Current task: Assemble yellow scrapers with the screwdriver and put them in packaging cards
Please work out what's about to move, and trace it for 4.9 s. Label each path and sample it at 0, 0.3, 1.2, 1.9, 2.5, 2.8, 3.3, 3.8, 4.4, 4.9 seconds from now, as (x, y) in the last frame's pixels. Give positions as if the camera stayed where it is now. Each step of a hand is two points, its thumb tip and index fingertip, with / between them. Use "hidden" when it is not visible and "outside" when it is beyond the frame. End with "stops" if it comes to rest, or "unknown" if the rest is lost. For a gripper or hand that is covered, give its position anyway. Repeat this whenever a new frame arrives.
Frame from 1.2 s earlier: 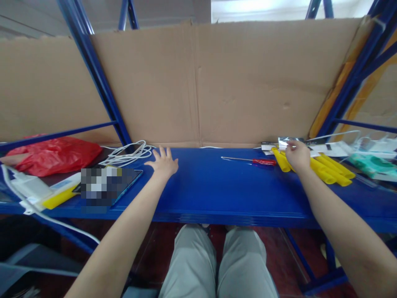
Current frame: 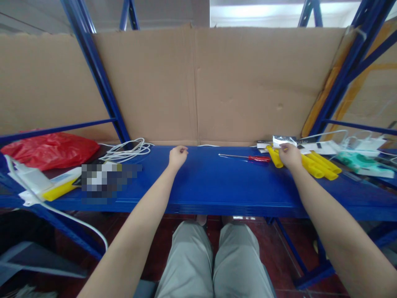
yellow T-shaped scraper: hidden hidden hidden (294, 154) (292, 147) (266, 140) (223, 144) (218, 151) (213, 153) (213, 153)
black and white packaging card: (283, 142) (283, 142) (283, 142) (283, 142) (282, 138) (257, 132) (215, 139) (210, 145) (205, 146) (205, 147)
left hand: (184, 152)/(187, 150) (186, 154)/(191, 152) (187, 153)/(192, 151) (187, 154)/(192, 151) (187, 154)/(192, 151) (193, 154)/(192, 148) (198, 151)/(190, 141) (201, 149)/(200, 145) (200, 152)/(194, 141) (201, 150)/(200, 148)
right hand: (280, 150)/(277, 147) (281, 151)/(278, 148) (282, 152)/(279, 149) (290, 156)/(293, 153) (290, 151)/(295, 149) (268, 144)/(269, 140) (227, 150)/(228, 145) (221, 155)/(221, 149) (217, 157)/(216, 151) (217, 157)/(216, 151)

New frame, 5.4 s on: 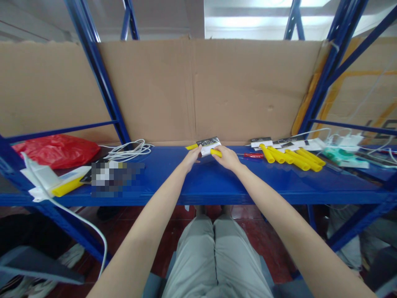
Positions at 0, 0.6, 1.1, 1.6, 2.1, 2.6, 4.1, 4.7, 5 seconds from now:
yellow T-shaped scraper: (212, 151) (210, 155) (210, 158) (205, 153) (192, 146) (196, 157) (191, 161) stops
black and white packaging card: (208, 146) (206, 145) (206, 149) (207, 152) (207, 155) (212, 159) (218, 147) (225, 148) (227, 148)
left hand: (201, 145)/(206, 149) (197, 143)/(201, 147) (198, 143)/(203, 146) (195, 141)/(202, 143) (202, 146)/(197, 144) (196, 152)/(196, 144) (196, 154)/(192, 147) (198, 157)/(194, 149) (199, 157)/(194, 149)
right hand: (214, 154)/(213, 149) (217, 145)/(216, 143) (217, 150)/(216, 150) (217, 148)/(215, 149) (215, 150)/(215, 151) (215, 149)/(216, 150) (220, 151)/(221, 147) (231, 152)/(226, 152) (233, 150)/(228, 150)

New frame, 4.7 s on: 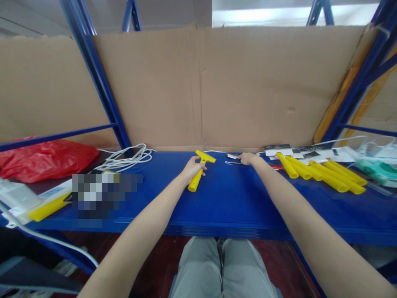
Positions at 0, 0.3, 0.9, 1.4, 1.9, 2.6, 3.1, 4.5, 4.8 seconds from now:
right hand: (242, 160)/(236, 159) (244, 158)/(238, 156) (244, 157)/(239, 156) (248, 156)/(240, 152) (255, 163)/(252, 165) (258, 168)/(260, 168) (258, 167)/(259, 167) stops

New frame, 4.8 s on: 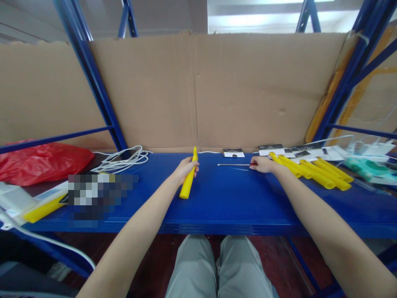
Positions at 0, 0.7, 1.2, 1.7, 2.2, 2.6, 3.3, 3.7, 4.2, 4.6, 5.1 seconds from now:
yellow T-shaped scraper: (189, 176) (189, 176) (189, 176) (189, 176) (189, 177) (189, 177) (190, 177) (190, 177) (190, 177) (189, 175) (195, 170)
red-handled screwdriver: (249, 165) (248, 161) (239, 160) stops
left hand: (198, 164)/(198, 161) (199, 164)/(198, 160) (197, 164)/(198, 161) (200, 166)/(201, 162) (201, 165)/(201, 162) (201, 165)/(202, 162) (200, 165)/(201, 162) (202, 165)/(201, 162) (201, 165)/(201, 162) (199, 162)/(198, 159) (203, 158)/(204, 154)
right hand: (251, 166)/(251, 166) (250, 163)/(250, 163) (241, 163)/(242, 162) (240, 164)/(240, 163) (240, 164)/(240, 163) (240, 164)/(241, 163) (240, 164)/(241, 163) (240, 164)/(240, 164) (239, 164)/(240, 164) (238, 160)/(238, 159) (238, 162)/(241, 162)

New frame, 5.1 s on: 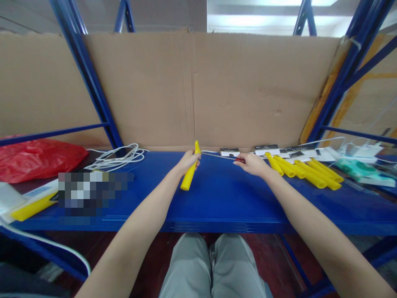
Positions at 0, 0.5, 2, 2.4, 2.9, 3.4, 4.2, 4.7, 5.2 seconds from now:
left hand: (199, 156)/(201, 153) (199, 162)/(200, 157) (200, 162)/(199, 158) (200, 164)/(201, 160) stops
right hand: (234, 161)/(237, 161) (233, 164)/(236, 166) (236, 165)/(238, 164) (237, 168)/(238, 165) stops

